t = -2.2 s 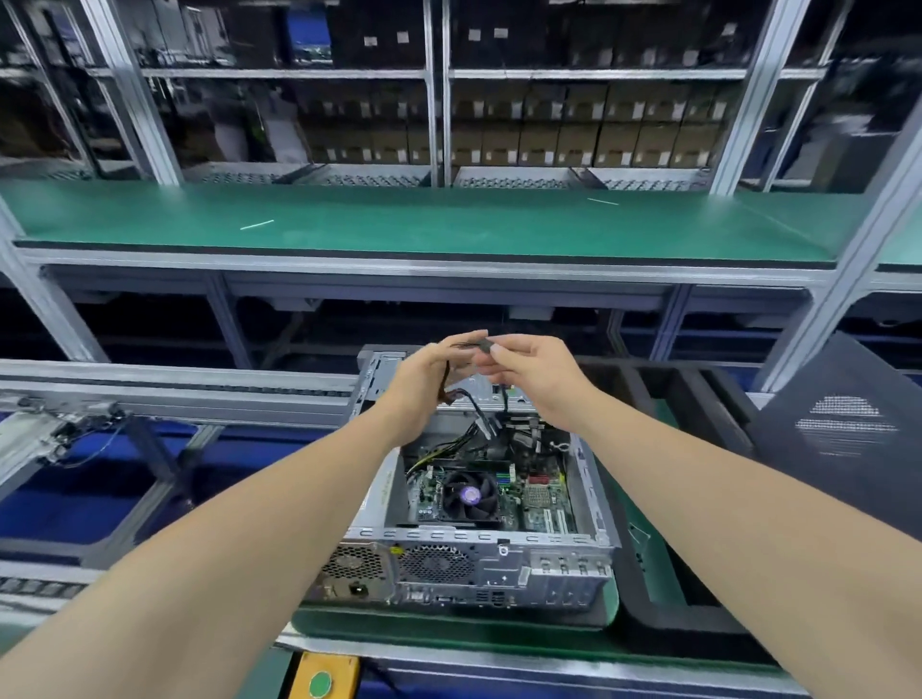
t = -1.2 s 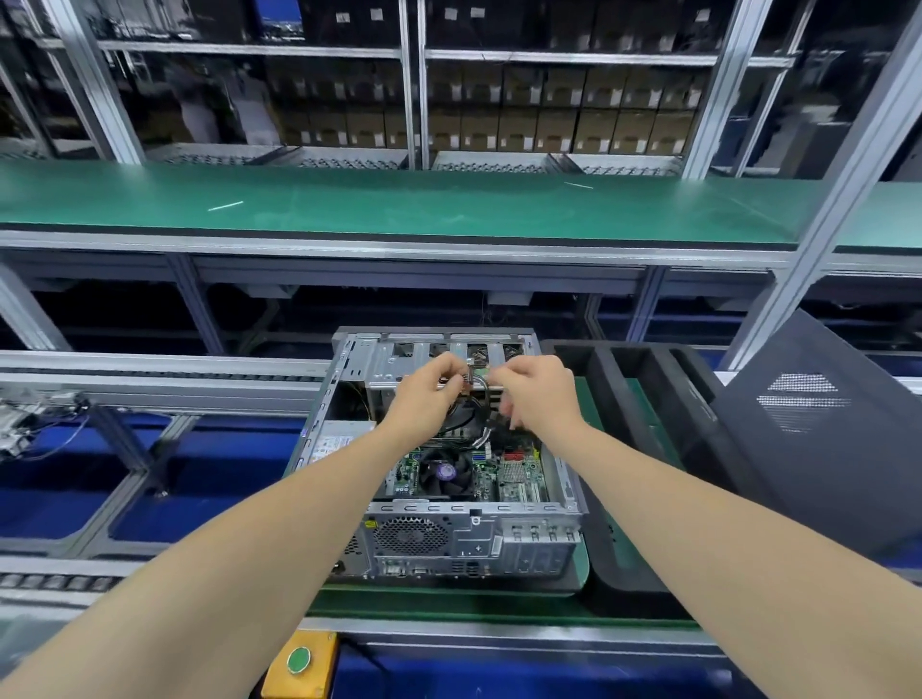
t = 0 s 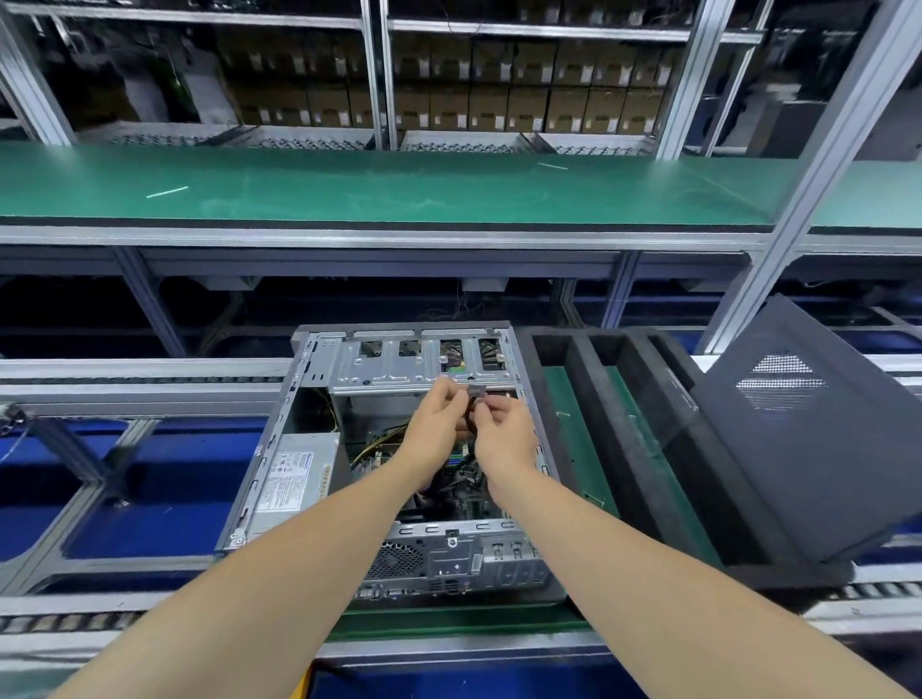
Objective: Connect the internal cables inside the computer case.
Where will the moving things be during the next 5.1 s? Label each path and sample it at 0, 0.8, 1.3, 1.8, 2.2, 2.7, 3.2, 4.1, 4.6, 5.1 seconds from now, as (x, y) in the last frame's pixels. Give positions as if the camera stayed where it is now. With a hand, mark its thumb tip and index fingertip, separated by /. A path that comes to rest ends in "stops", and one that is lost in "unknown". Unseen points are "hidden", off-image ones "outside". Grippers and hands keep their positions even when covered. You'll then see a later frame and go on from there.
black cable with connectors: (474, 405) (476, 413) (466, 395) (465, 403) (479, 421) (491, 412) (489, 418) (491, 423) (490, 419) (497, 415)
left hand: (465, 394)/(467, 407) (465, 400)/(475, 409) (458, 392)/(464, 390) (455, 392)/(458, 392) (473, 421)/(475, 422) (505, 406)/(488, 430) (491, 396)/(496, 425) (498, 404)/(501, 416) (498, 411)/(488, 424) (494, 403)/(495, 426)
right hand: (486, 404)/(486, 401) (490, 409)/(478, 406) (469, 396)/(472, 394) (472, 403)/(470, 388) (480, 421)/(477, 420) (491, 419)/(489, 415) (492, 413)/(489, 412) (492, 407)/(487, 418) (498, 407)/(482, 430) (493, 414)/(478, 429)

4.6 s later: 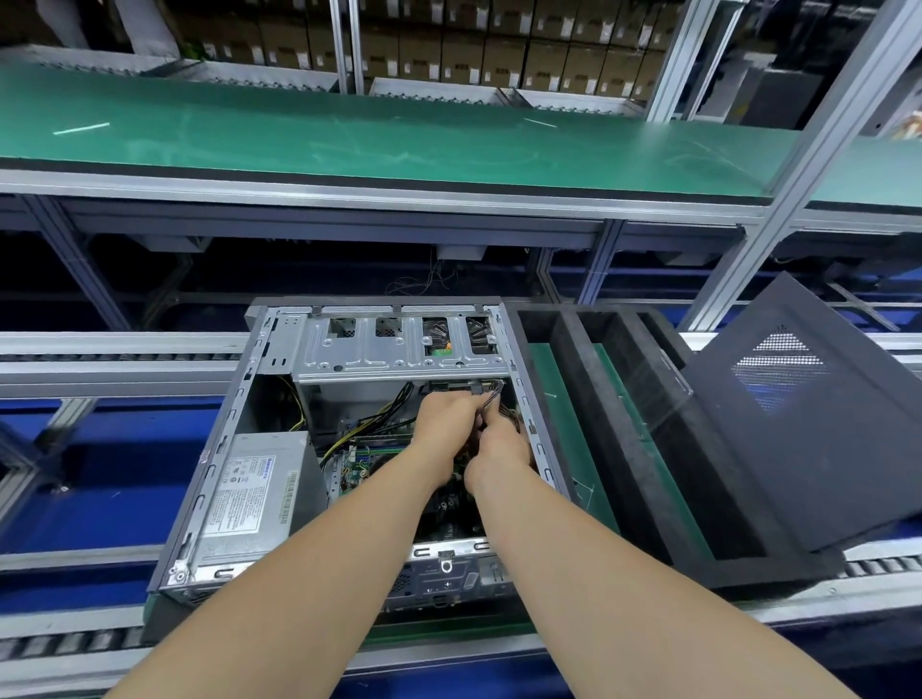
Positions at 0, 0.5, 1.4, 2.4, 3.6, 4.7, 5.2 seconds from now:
black cable with connectors: (483, 409) (490, 405) (489, 398) (463, 405) (406, 377) (404, 414) (410, 411)
left hand: (492, 400)/(482, 416) (487, 392)/(489, 419) (487, 394)/(493, 411) (445, 410)/(453, 437) (383, 376)/(391, 361) (367, 413)/(371, 416) unknown
right hand: (490, 395)/(474, 422) (484, 402)/(468, 420) (476, 399)/(471, 399) (485, 388)/(476, 431) (449, 454)/(456, 484) (448, 438)/(425, 433) (433, 427)/(427, 420)

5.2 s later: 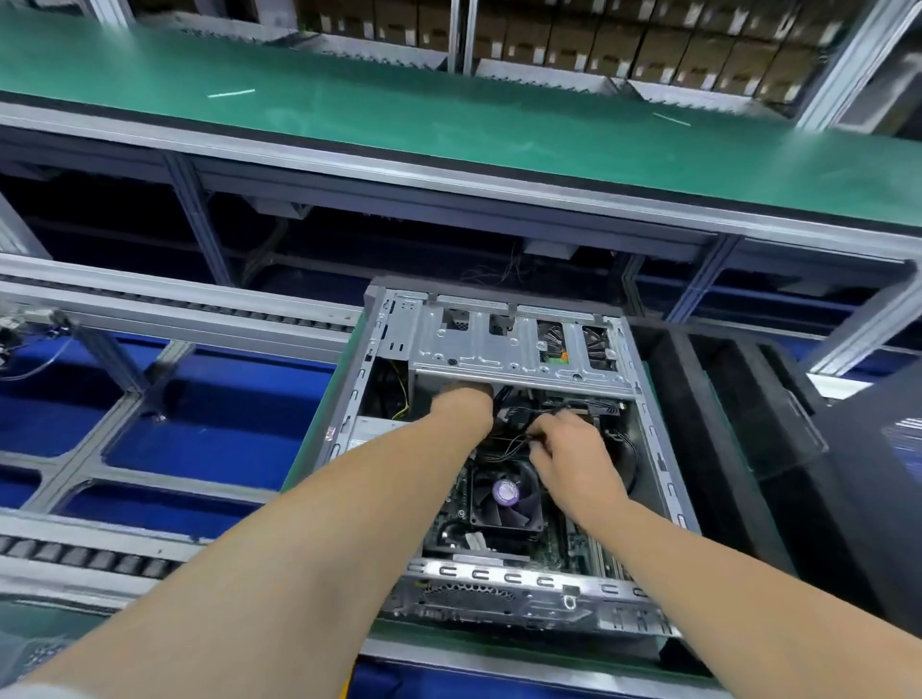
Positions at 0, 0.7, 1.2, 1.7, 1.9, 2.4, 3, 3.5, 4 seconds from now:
black cable with connectors: (516, 418) (493, 412) (494, 397) (498, 399) (500, 404) (510, 409) (508, 406) stops
right hand: (539, 440)/(532, 431) (505, 433)/(495, 426) (520, 432)/(504, 414) (522, 431)/(522, 413) (533, 432)/(526, 429) (539, 431)/(520, 394) (540, 428)/(535, 417) (532, 426)/(531, 414) (541, 427)/(537, 424)

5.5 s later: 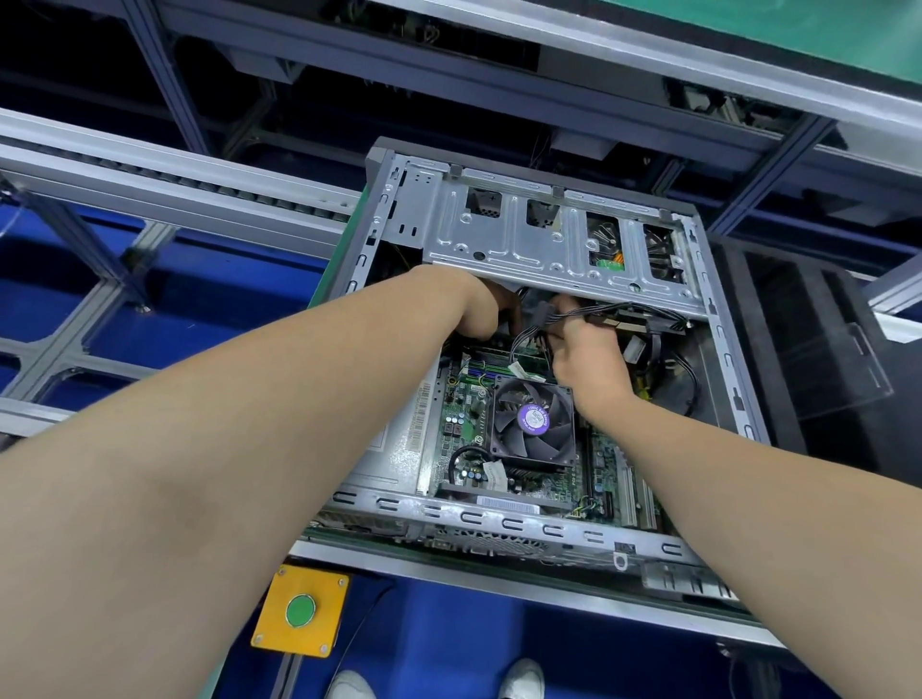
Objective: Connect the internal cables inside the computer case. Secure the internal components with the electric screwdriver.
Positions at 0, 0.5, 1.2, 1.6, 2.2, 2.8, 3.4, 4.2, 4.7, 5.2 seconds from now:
black cable with connectors: (536, 313) (530, 317) (537, 317) (543, 317) (543, 316) (556, 333) stops
black corded electric screwdriver: hidden hidden hidden hidden hidden outside outside outside (552, 465) outside
left hand: (478, 325)/(509, 328) (489, 317)/(478, 322) (484, 312)/(474, 317) (491, 321)/(483, 338) (478, 319)/(472, 326) (492, 276)/(479, 308) outside outside (614, 432)/(579, 426) outside
right hand: (568, 344)/(563, 316) (552, 342)/(540, 331) (581, 364)/(569, 320) (581, 380)/(572, 355) (583, 394)/(576, 343) (522, 270)/(523, 295) outside outside (585, 433)/(590, 316) outside

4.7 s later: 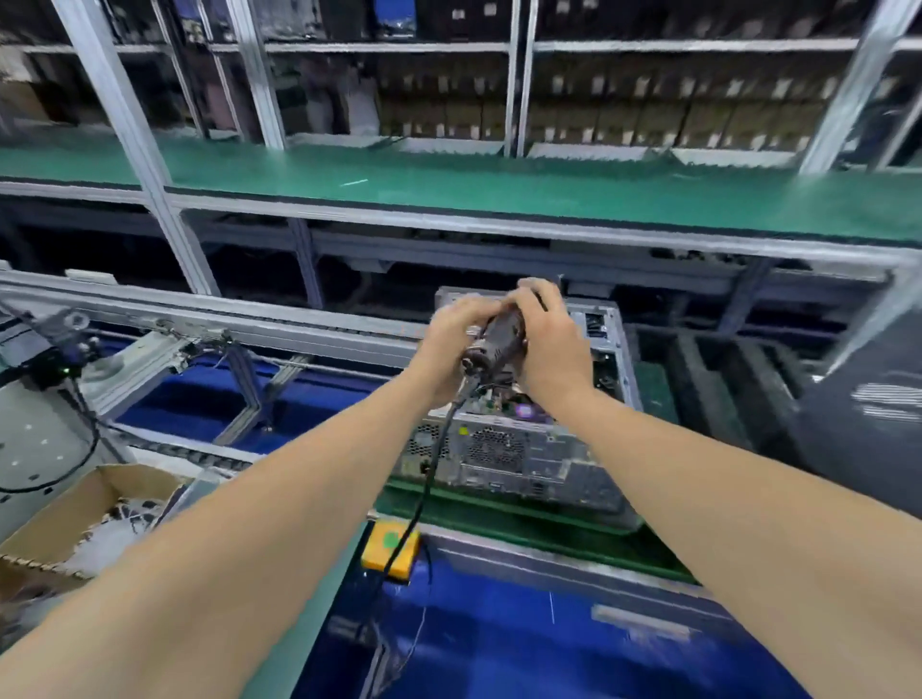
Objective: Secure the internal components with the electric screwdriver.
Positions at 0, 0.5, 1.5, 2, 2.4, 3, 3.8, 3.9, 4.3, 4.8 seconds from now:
black corded electric screwdriver: (497, 343) (797, 363) (769, 424) (804, 329) (715, 264) (620, 264) (615, 240) (606, 243) (595, 242) (596, 243)
left hand: (498, 314)/(496, 321) (739, 367)/(744, 364) (674, 489)/(678, 491) (708, 376)/(700, 364) (602, 322)/(601, 315) (539, 316)/(538, 311) (529, 293)/(543, 303) (518, 306)/(527, 318) (524, 338)/(526, 347) (550, 340)/(548, 343)
right hand: (515, 347)/(506, 307) (763, 363)/(764, 360) (738, 429)/(743, 426) (760, 320)/(762, 329) (681, 263)/(673, 277) (588, 264)/(582, 274) (588, 237)/(605, 242) (581, 240)/(597, 242) (570, 243)/(584, 242) (572, 245)/(584, 244)

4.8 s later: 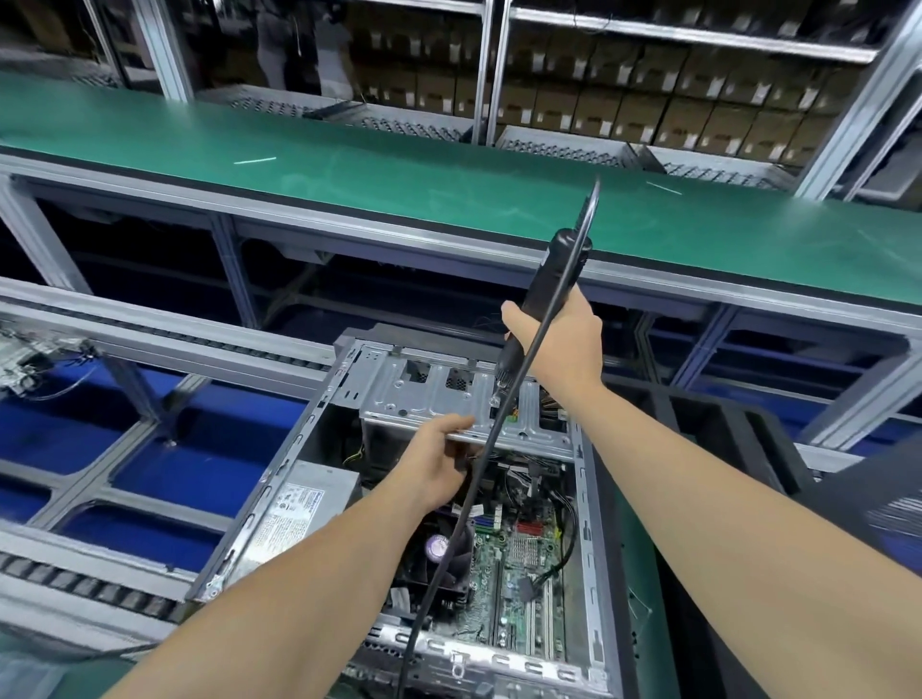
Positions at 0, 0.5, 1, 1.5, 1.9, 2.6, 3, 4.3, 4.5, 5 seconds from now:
black corded electric screwdriver: (542, 306) (533, 312) (530, 313) (521, 314) (545, 303) (801, 457) (741, 570) (746, 572) (747, 568) (795, 517)
left hand: (475, 426)/(472, 429) (475, 428)/(474, 429) (475, 427)/(476, 428) (479, 422)/(479, 425) (478, 425)/(477, 426) (692, 472)/(708, 466) (645, 614)/(641, 614) (626, 659)/(625, 661) (626, 662)/(625, 657) (675, 537)/(678, 537)
right hand: (506, 305)/(525, 305) (498, 312)/(517, 307) (497, 315)/(515, 312) (489, 320)/(508, 322) (502, 307)/(528, 313) (737, 443)/(749, 442) (711, 554)/(722, 535) (716, 559)/(723, 542) (716, 557)/(722, 540) (746, 501)/(755, 498)

